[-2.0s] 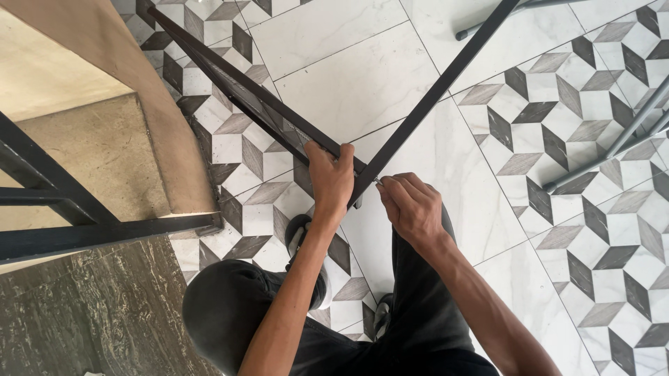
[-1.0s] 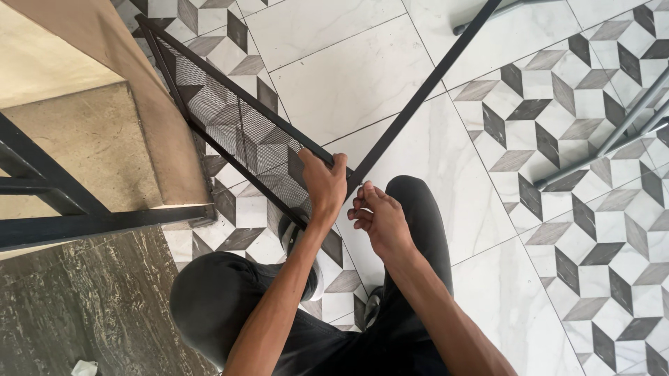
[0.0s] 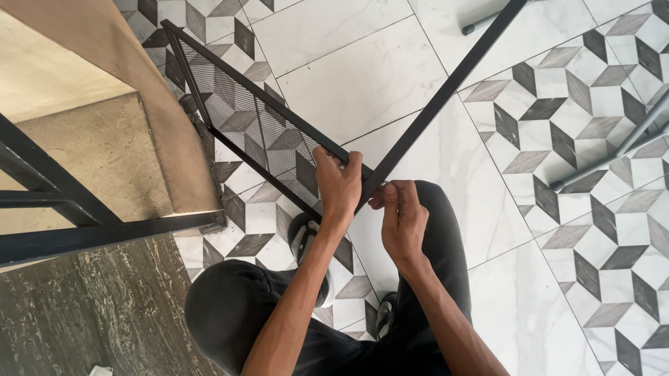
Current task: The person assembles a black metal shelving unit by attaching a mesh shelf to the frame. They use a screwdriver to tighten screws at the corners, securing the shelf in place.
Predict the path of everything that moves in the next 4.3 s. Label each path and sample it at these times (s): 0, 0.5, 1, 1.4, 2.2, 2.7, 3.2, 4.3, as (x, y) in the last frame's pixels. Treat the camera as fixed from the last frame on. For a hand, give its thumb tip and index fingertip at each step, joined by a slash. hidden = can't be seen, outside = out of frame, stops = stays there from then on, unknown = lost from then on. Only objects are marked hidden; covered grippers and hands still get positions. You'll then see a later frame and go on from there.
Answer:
black mesh shelf: (261, 129) (262, 129) (257, 129) (255, 134) (262, 134) (247, 140) (260, 125) (267, 123)
long black metal post: (443, 96) (442, 93) (438, 93) (434, 91) (444, 85) (411, 105) (420, 78) (401, 84)
left hand: (357, 151)/(341, 154) (358, 153)/(342, 156) (357, 152)/(341, 154) (355, 151)/(339, 156) (357, 152)/(340, 151) (346, 163)/(324, 169) (362, 175)/(369, 183) (357, 163)/(370, 179)
right hand: (388, 184)/(386, 190) (385, 189)/(385, 192) (387, 188)/(385, 188) (384, 183)/(372, 194) (358, 204)/(349, 207) (371, 189)/(360, 193) (384, 153)/(381, 157) (381, 180)/(382, 176)

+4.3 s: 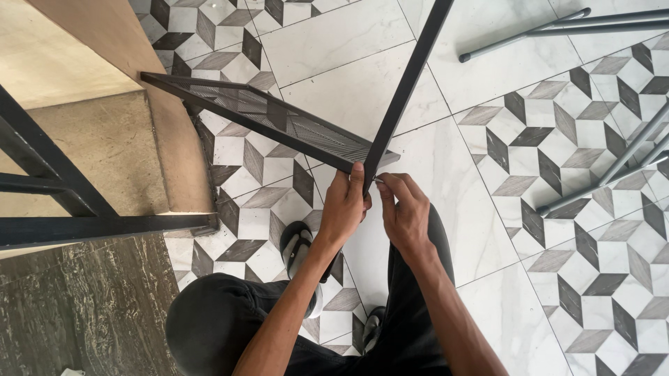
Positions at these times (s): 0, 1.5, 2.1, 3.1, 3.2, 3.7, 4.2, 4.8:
black mesh shelf: (274, 120) (261, 113) (258, 113) (259, 109) (256, 111) (254, 115) (252, 127) (265, 140)
long black metal post: (403, 92) (439, 85) (426, 89) (431, 92) (427, 89) (424, 93) (443, 106) (456, 98)
left hand: (358, 163)/(369, 181) (376, 173)/(369, 183) (375, 167)/(372, 184) (378, 173)/(369, 186) (377, 171)/(368, 184) (374, 174)/(364, 182) (365, 202)/(354, 199) (326, 224)/(303, 214)
right hand: (379, 182)/(381, 178) (389, 184)/(383, 191) (392, 180)/(387, 177) (390, 181)/(388, 178) (386, 184)/(384, 187) (384, 180)/(378, 201) (436, 142)/(422, 156) (392, 153)/(394, 150)

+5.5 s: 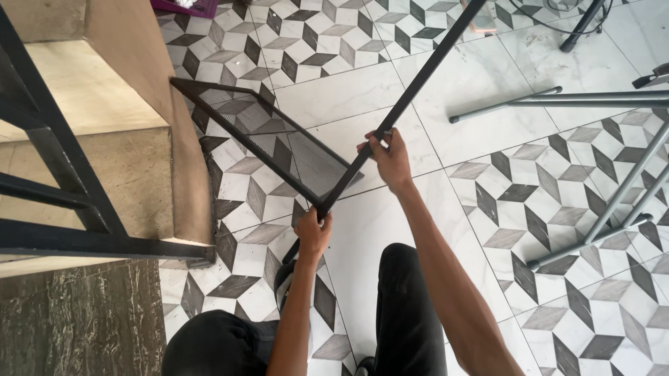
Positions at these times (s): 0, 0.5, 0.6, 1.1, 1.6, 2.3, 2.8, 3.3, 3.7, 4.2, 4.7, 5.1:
black mesh shelf: (272, 138) (281, 128) (274, 133) (236, 148) (222, 143) (249, 146) (286, 148) outside stops
long black metal post: (402, 104) (315, 102) (281, 113) (182, 123) (189, 126) (290, 119) (407, 133) (420, 190) stops
small silver hex key: hidden (315, 158) (293, 162) (220, 175) (223, 181) (281, 202) (319, 216) (403, 206) (475, 197) (569, 185) (565, 178) (540, 176)
left hand: (331, 215)/(325, 217) (312, 208)/(292, 201) (297, 204)/(277, 200) (244, 224)/(237, 221) (238, 225)/(231, 225) (270, 208)/(272, 210) (308, 212)/(312, 209) (363, 190)/(365, 191) (495, 151)/(496, 153) (567, 188)/(561, 193) (579, 185)/(563, 193) (540, 198)/(539, 183)
right hand: (373, 140)/(375, 138) (304, 162)/(309, 158) (280, 164)/(286, 159) (202, 183)/(215, 177) (205, 189)/(216, 181) (284, 174)/(272, 178) (338, 183)/(322, 190) (374, 188)/(364, 192) (514, 147)/(492, 147) (603, 177)/(578, 173) (586, 198)/(570, 194) (551, 192)/(531, 201)

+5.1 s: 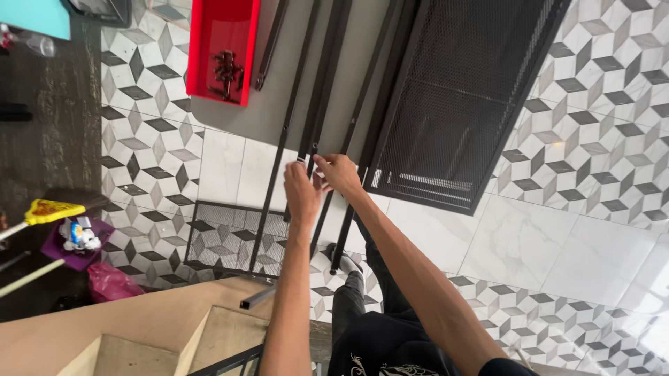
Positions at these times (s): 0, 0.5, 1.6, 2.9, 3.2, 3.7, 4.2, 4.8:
long black metal post: (287, 120) (287, 120) (175, 15) hidden hidden outside (184, 108) (236, 212)
small silver hex key: (300, 160) (298, 161) (232, 152) (214, 159) (222, 146) (220, 175) hidden hidden
small black screw: hidden hidden (268, 82) (221, 108) (233, 118) (254, 146) (292, 191) (304, 214)
left hand: (318, 173)/(306, 167) (311, 166)/(309, 170) (239, 147)/(252, 159) (195, 127)/(215, 107) (203, 136)/(224, 115) (225, 161)/(238, 140) (276, 207)/(277, 186) (300, 227)/(299, 211)
right hand: (318, 156)/(320, 161) (316, 158)/(329, 164) (273, 82)/(275, 78) (222, 110)/(232, 102) (231, 128)/(239, 118) (259, 141)/(264, 145) (295, 190)/(297, 187) (306, 216)/(308, 212)

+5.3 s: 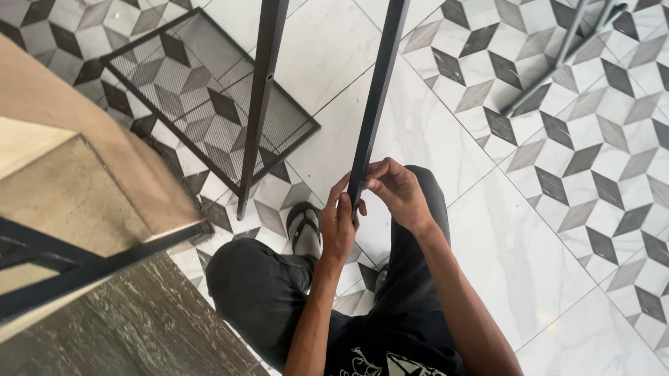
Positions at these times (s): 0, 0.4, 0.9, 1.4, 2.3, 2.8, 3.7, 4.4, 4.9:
black mesh shelf: (209, 99) (209, 99) (209, 99) (189, 105) (177, 160) (193, 123) (193, 114) stops
long black metal post: (259, 99) (259, 99) (259, 99) (250, 75) (102, 233) (49, 225) stops
long black metal post: (376, 99) (370, 96) (363, 88) (373, 81) (319, 66) (304, 66) (359, 95) (344, 78) (326, 69)
small silver hex key: hidden hidden hidden (209, 89) outside hidden hidden hidden hidden
small black screw: (365, 184) (358, 178) (341, 178) hidden hidden hidden (293, 166) hidden hidden
left hand: (343, 192)/(355, 172) (338, 187)/(345, 165) (322, 189)/(333, 172) (263, 68)/(234, 81) outside (268, 161)/(283, 169) (271, 150)/(285, 151) (276, 149)/(287, 150) (278, 149)/(283, 147)
right hand: (366, 180)/(371, 181) (359, 175)/(368, 177) (340, 174)/(341, 161) (343, 179)/(344, 165) (305, 166)/(305, 155) (292, 163)/(290, 148) (297, 169)/(295, 157) (296, 167)/(292, 155) (292, 167)/(289, 153)

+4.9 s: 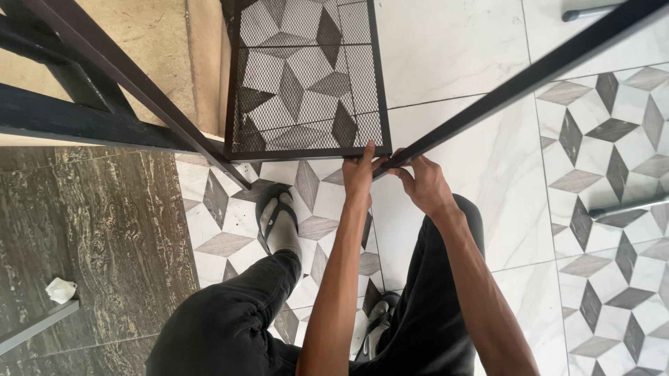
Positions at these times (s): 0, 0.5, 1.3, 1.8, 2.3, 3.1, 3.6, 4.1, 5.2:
long black metal post: (507, 94) (516, 85) (476, 77) (461, 86) (477, 87) (469, 82) (481, 85) (533, 113) (447, 82)
left hand: (371, 143)/(368, 144) (374, 144)/(370, 146) (381, 142)/(378, 143) (382, 141)/(377, 144) (382, 142)/(378, 144) (386, 140)/(385, 146) (379, 139)/(373, 140) (384, 139)/(385, 144) (383, 145)/(380, 144)
right hand: (392, 170)/(397, 153) (399, 168)/(400, 152) (396, 168)/(400, 155) (390, 169)/(397, 170) (400, 168)/(394, 172) (397, 166)/(405, 154) (397, 169)/(400, 155) (395, 169)/(397, 158) (396, 165)/(403, 149)

